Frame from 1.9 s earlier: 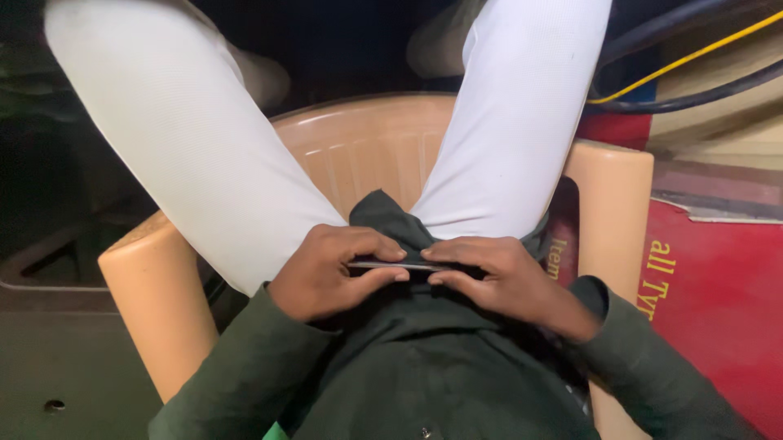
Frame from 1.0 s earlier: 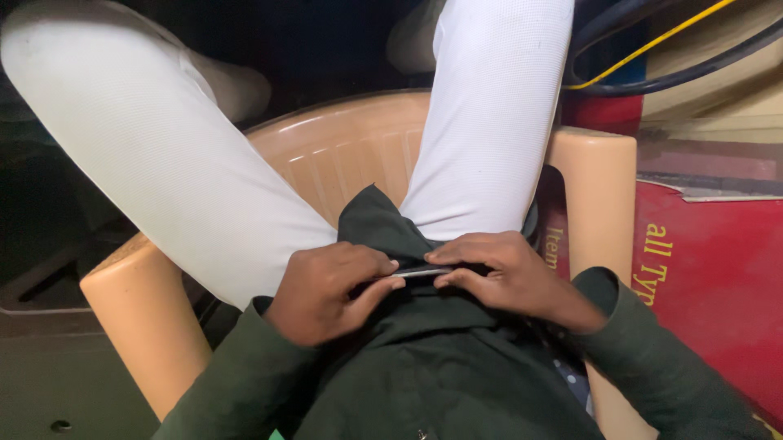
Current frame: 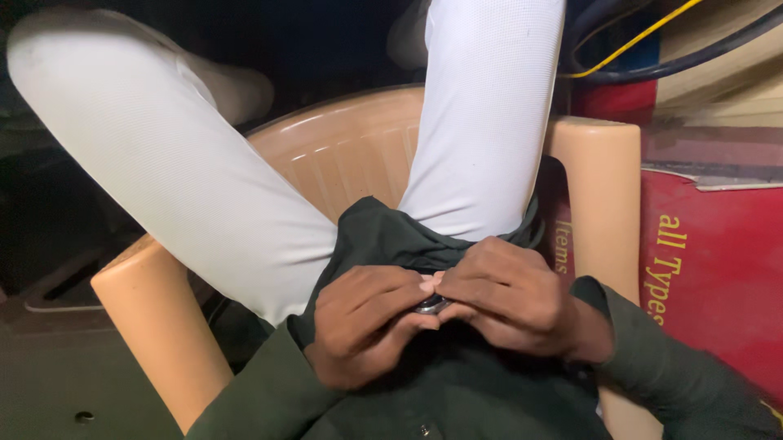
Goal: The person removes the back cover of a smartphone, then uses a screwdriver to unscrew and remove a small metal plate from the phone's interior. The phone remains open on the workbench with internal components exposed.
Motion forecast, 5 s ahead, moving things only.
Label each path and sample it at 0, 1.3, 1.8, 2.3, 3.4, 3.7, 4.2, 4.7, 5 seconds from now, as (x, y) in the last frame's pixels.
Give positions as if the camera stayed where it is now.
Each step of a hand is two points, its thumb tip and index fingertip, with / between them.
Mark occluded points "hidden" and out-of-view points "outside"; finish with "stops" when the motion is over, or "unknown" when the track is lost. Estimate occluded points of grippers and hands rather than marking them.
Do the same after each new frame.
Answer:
smartphone with exposed internals: (428, 303) (387, 296) (368, 285) (359, 263) (384, 281) (389, 276) (389, 266) (414, 229) (432, 230)
left hand: (432, 319)/(422, 286) (363, 306)/(358, 284) (338, 296)/(340, 282) (307, 281)/(314, 255) (367, 293)/(359, 279) (355, 284)/(360, 271) (328, 233)/(346, 214) (370, 223)/(376, 190) (408, 253)/(409, 224)
right hand: (440, 312)/(443, 283) (418, 296)/(406, 268) (410, 282)/(392, 263) (417, 278)/(407, 256) (424, 298)/(417, 270) (441, 283)/(429, 260) (444, 241)/(434, 223) (479, 254)/(471, 228) (476, 237)/(479, 209)

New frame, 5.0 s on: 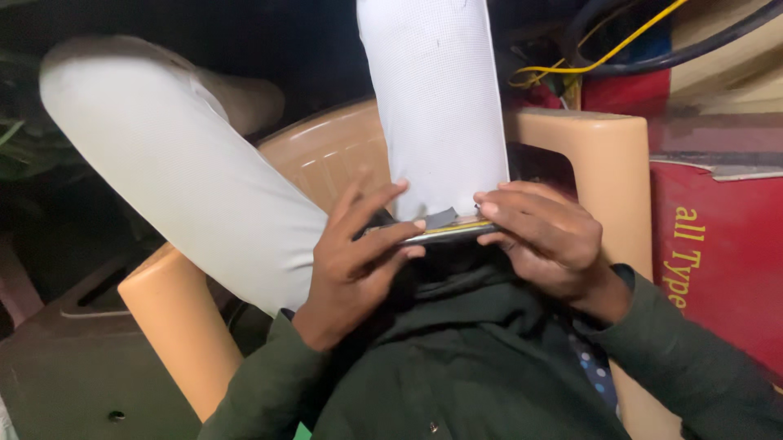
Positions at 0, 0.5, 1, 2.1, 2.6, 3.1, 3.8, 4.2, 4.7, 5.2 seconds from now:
smartphone with exposed internals: (438, 229) (451, 214) (446, 211) (453, 208) (567, 241) outside outside outside outside outside
left hand: (416, 252)/(415, 223) (427, 232)/(424, 210) (434, 224)/(435, 201) (409, 211)/(406, 194) (441, 165)/(362, 48) outside (382, 34)/outside outside outside outside
right hand: (482, 235)/(484, 206) (482, 217)/(485, 196) (456, 221)/(456, 200) (490, 226)/(490, 172) (614, 196)/(610, 173) (496, 65)/(500, 13) (471, 58)/(472, 30) (467, 64)/(472, 48) (458, 96)/(471, 55) (460, 126)/(443, 91)

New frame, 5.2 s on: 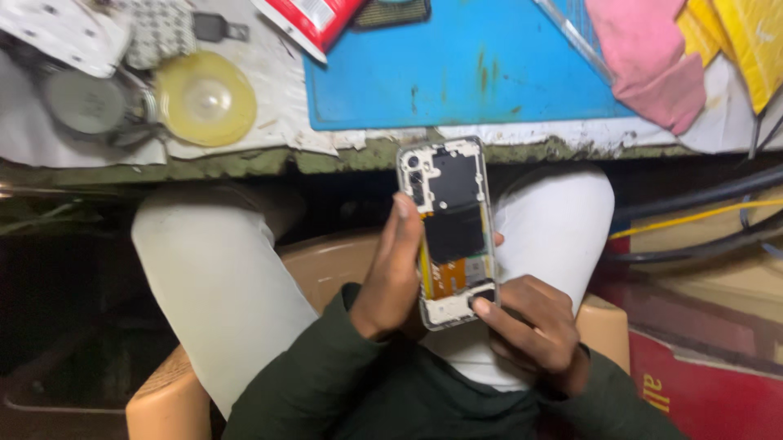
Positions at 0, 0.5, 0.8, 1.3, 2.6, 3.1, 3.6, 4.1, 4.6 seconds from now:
smartphone with exposed internals: (449, 232) (491, 124) (476, 67) (477, 91) (472, 55) stops
small round black magnet: hidden hidden hidden hidden hidden hidden (402, 58) (550, 45) (550, 39)
red and white tube: (312, 18) (312, 18) outside hidden hidden outside stops
left hand: (397, 197)/(466, 195) (486, 132)/(454, 79) (481, 148)/(423, 51) (466, 147)/(431, 56) (405, 103)/(395, 108) outside outside outside outside
right hand: (484, 314)/(481, 297) (544, 207)/(542, 190) (521, 152)/(519, 134) (505, 132)/(500, 105) outside (335, 12)/outside (417, 83)/(403, 37) (547, 63)/(550, 26) (564, 62)/(546, 42)

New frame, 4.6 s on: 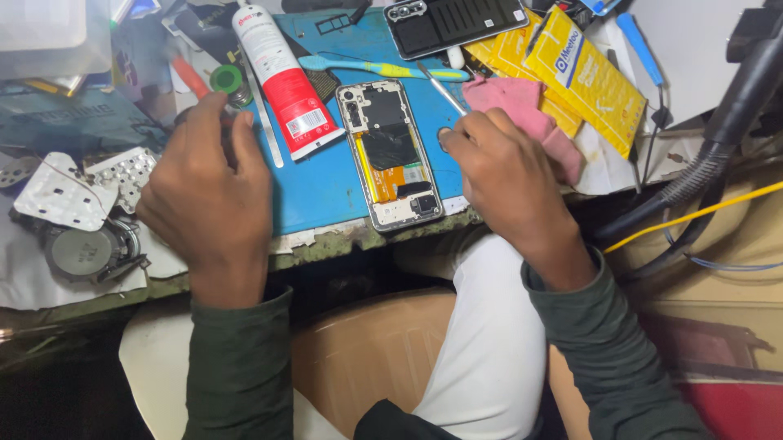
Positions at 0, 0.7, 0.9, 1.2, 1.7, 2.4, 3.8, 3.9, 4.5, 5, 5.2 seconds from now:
left hand: (238, 125)/(221, 105) (245, 116)/(225, 94) (245, 113)/(222, 89) (242, 112)/(223, 90) (240, 114)/(223, 89) (240, 115)/(227, 96) (229, 109)/(217, 86) stops
right hand: (463, 150)/(445, 138) (459, 138)/(466, 131) (470, 131)/(478, 120) (458, 131)/(462, 124) (471, 165)/(463, 155) (476, 162)/(469, 150) (455, 132)/(443, 125) (458, 131)/(446, 123) (474, 155)/(473, 136) (473, 160)/(472, 142) (473, 161)/(470, 142)

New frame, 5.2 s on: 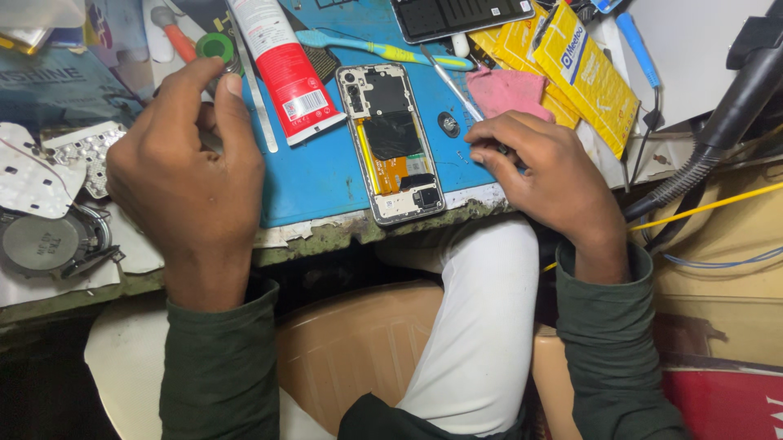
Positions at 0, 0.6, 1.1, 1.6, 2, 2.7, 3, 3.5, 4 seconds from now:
pink cloth: (508, 93) (508, 93) (508, 93) (508, 93) (508, 93) (508, 93) (508, 99) (546, 76) (522, 91)
silver craft knife: (453, 87) (453, 87) (453, 87) (453, 87) (453, 87) (453, 87) (467, 92) (561, 63) (531, 42)
left hand: (223, 86)/(212, 57) (224, 85)/(215, 65) (224, 85)/(214, 61) (225, 88)/(214, 68) (224, 88)/(214, 68) (225, 88)/(215, 70) (226, 88)/(216, 67) (224, 89)/(218, 72) (224, 91)/(218, 74)
right hand: (476, 154)/(474, 134) (462, 121)/(456, 118) (457, 125)/(468, 118) (482, 142)/(481, 133) (474, 147)/(469, 132) (473, 152)/(474, 135) (497, 141)/(505, 116) (578, 94)/(583, 78) (534, 99)/(520, 90)

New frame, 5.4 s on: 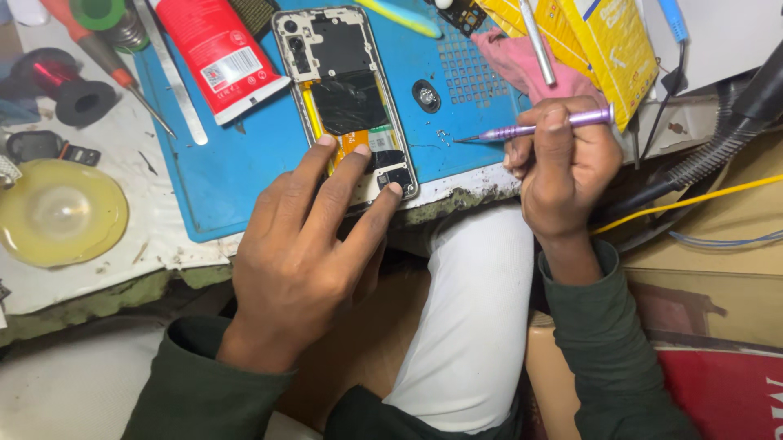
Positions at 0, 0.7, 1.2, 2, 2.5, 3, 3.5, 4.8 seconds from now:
purple precision screwdriver: (538, 127) (504, 141) (493, 125) (485, 125) (487, 129) (492, 134) (506, 152) (460, 143)
right hand: (556, 117)/(537, 133) (519, 122)/(494, 149) (514, 93)/(488, 128) (485, 96)/(476, 128) (490, 99)/(483, 129) (496, 106)/(491, 135) (477, 149)/(490, 156) (422, 176)/(469, 78)

